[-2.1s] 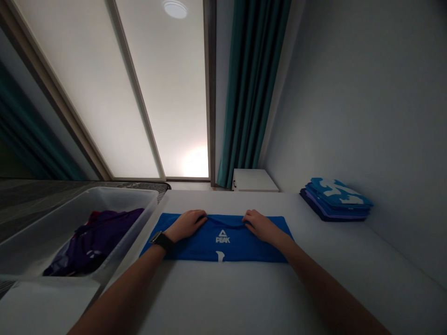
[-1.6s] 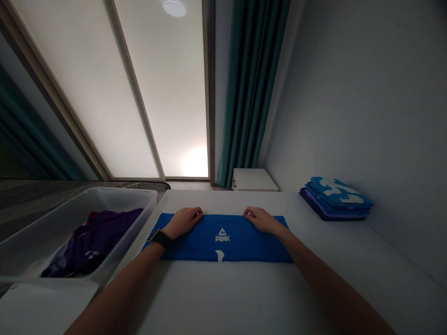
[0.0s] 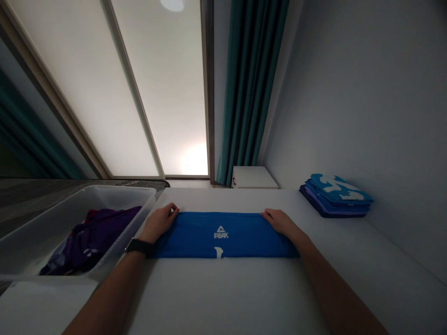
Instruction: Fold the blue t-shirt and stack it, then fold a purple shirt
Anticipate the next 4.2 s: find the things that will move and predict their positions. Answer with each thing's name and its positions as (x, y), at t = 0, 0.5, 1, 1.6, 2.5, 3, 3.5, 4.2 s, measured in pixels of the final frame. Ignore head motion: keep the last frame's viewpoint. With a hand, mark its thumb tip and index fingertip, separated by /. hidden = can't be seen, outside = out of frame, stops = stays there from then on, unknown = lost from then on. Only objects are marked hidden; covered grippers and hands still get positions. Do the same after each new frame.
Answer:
left hand: (178, 209)/(176, 212) (172, 210)/(174, 210) (171, 208)/(174, 205) (225, 236)/(226, 219) unknown
right hand: (262, 213)/(266, 221) (262, 213)/(264, 216) (264, 211)/(262, 209) (233, 228)/(231, 214) (254, 228)/(248, 213) (247, 231)/(252, 216) (252, 232)/(254, 216) (254, 232)/(258, 214)

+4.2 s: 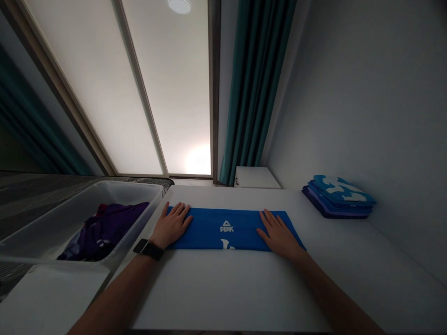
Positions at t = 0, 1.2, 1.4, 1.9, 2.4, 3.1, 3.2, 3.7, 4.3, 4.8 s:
blue t-shirt with white print: (226, 229) (230, 228) (229, 229) (234, 229) (234, 229) (237, 232) (235, 231) (233, 231) (233, 233) (238, 235)

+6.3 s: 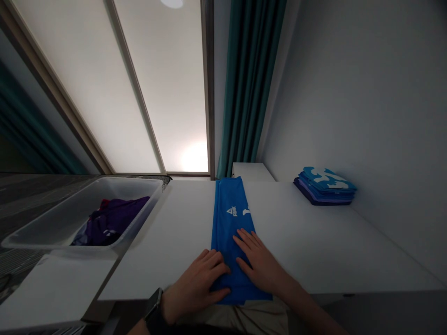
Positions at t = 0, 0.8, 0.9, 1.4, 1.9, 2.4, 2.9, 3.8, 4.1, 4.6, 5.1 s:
blue t-shirt with white print: (234, 219) (234, 219) (234, 219) (234, 219) (234, 221) (236, 224) (233, 216) (230, 209) stops
left hand: (226, 290)/(229, 278) (222, 285)/(227, 288) (222, 287)/(229, 289) (222, 305)/(236, 291) (226, 295)/(238, 280) (219, 242)/(230, 234) (214, 237)/(221, 240) (215, 231)/(222, 230) (214, 229)/(219, 231) (215, 222)/(222, 213) (241, 225)/(240, 209)
right hand: (237, 259)/(232, 238) (246, 289)/(233, 262) (246, 297)/(232, 275) (238, 296)/(232, 294) (243, 284)/(240, 287) (247, 276)/(246, 276) (236, 214)/(236, 217) (229, 201)/(228, 202) (226, 200)/(227, 201) (255, 198)/(250, 198) (244, 205)/(242, 197)

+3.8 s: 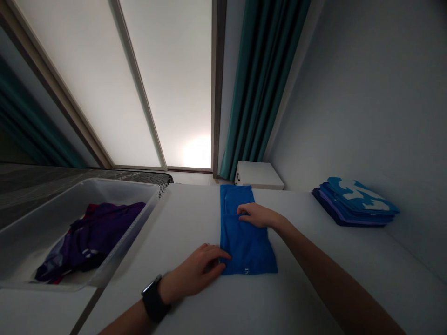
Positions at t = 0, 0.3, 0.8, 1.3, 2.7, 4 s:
left hand: (224, 266)/(232, 262) (223, 262)/(229, 263) (224, 254)/(233, 240) (256, 255)/(254, 231) (249, 256)/(253, 239) (226, 263)/(230, 265)
right hand: (240, 218)/(238, 219) (236, 216)/(236, 216) (272, 216)/(265, 215) (258, 224)/(255, 212) (270, 249)/(264, 237) (275, 262)/(262, 258)

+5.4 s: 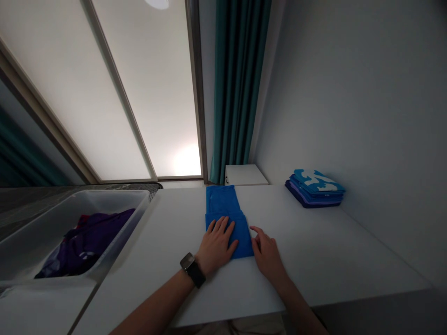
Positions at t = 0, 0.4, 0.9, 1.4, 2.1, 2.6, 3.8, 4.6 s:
left hand: (237, 241)/(235, 223) (237, 242)/(237, 225) (206, 221)/(208, 209) (229, 240)/(229, 220) (228, 243)/(230, 225) (220, 237)/(220, 219) (238, 260)/(234, 254) (217, 232)/(224, 230)
right hand: (256, 239)/(250, 229) (243, 227)/(238, 215) (236, 231)/(239, 216) (241, 226)/(240, 213) (232, 232)/(234, 217) (231, 232)/(234, 217) (247, 247)/(244, 252) (247, 251)/(234, 250)

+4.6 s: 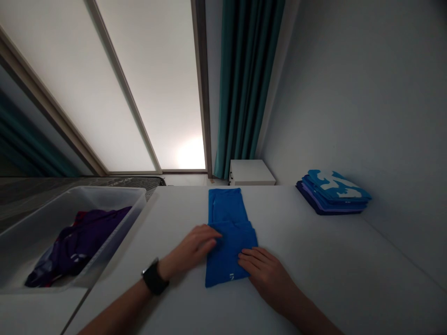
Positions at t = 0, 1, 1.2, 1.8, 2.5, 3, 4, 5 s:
blue t-shirt with white print: (230, 234) (232, 216) (231, 213) (234, 238) (236, 239) (236, 241) (235, 240) (227, 244)
left hand: (216, 245)/(223, 241) (215, 235)/(213, 240) (214, 228)/(212, 220) (216, 256)/(214, 250) (217, 258)/(216, 255) (216, 209)/(216, 218) (217, 211)/(215, 218) (221, 210)/(218, 217)
right hand: (250, 267)/(235, 264) (236, 196)/(236, 198) (234, 193)/(233, 195) (235, 206)/(236, 213) (240, 205)/(240, 202) (246, 210)/(242, 211) (267, 239)/(261, 232) (251, 258)/(242, 243)

